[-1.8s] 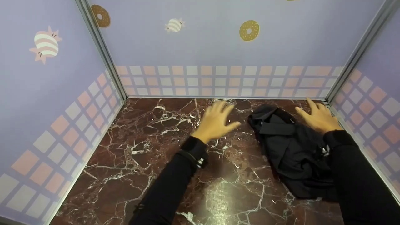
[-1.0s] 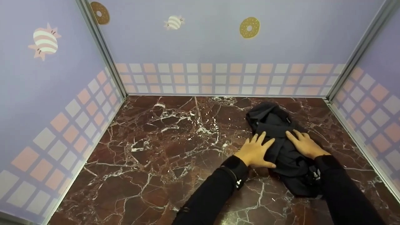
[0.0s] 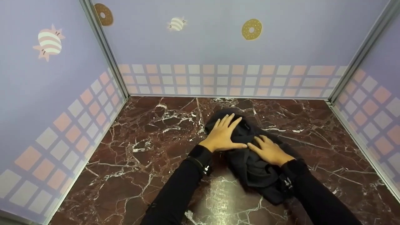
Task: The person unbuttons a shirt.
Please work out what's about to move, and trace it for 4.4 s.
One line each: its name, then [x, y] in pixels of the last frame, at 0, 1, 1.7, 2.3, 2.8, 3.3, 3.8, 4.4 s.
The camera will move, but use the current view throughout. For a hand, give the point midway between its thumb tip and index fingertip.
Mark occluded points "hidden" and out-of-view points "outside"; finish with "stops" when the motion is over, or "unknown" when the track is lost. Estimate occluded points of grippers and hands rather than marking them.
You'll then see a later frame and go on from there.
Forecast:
black button-up shirt: [251, 156] [233, 168] [233, 168] [235, 165] [235, 165] [235, 161] [243, 148] [242, 129]
left hand: [241, 129] [234, 155] [233, 145] [200, 160] [210, 171] [212, 161] [206, 130] [201, 85]
right hand: [249, 137] [230, 155] [234, 151] unknown

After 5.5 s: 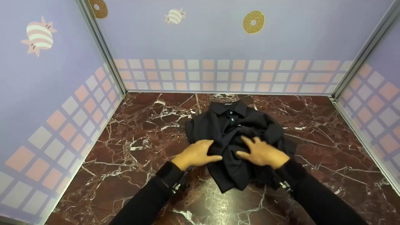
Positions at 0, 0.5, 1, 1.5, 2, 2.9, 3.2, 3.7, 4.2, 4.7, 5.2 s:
black button-up shirt: hidden [237, 130] [235, 130] [234, 130] [231, 135] [234, 134] [234, 134] [234, 132] [233, 133] [232, 133] [232, 142]

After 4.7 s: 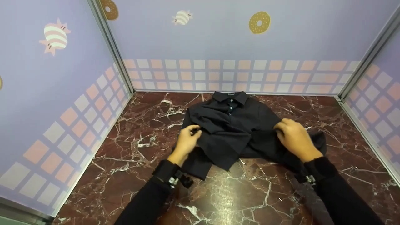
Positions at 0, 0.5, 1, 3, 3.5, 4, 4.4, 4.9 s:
black button-up shirt: [238, 131] [237, 140] [237, 144] [235, 150] [236, 148] [237, 149] [236, 150] [235, 143]
left hand: [199, 127] [198, 146] [196, 145] [196, 149] [196, 156] [196, 156] [195, 155] [176, 148]
right hand: [274, 127] [259, 151] [268, 139] [268, 151] unknown

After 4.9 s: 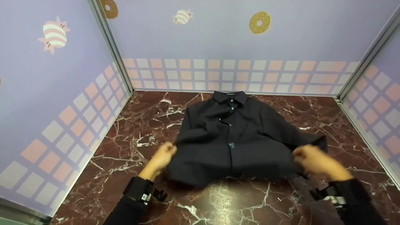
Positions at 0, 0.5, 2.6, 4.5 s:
left hand: [175, 148] [195, 169] unknown
right hand: [290, 163] [275, 159] [223, 154] unknown

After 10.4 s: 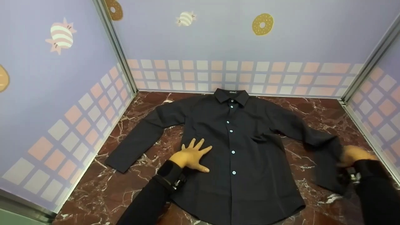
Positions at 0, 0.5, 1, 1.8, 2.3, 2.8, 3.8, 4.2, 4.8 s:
black button-up shirt: hidden [233, 152] [233, 151] [234, 154] [233, 154] [234, 150] [234, 150] [233, 142] [233, 146]

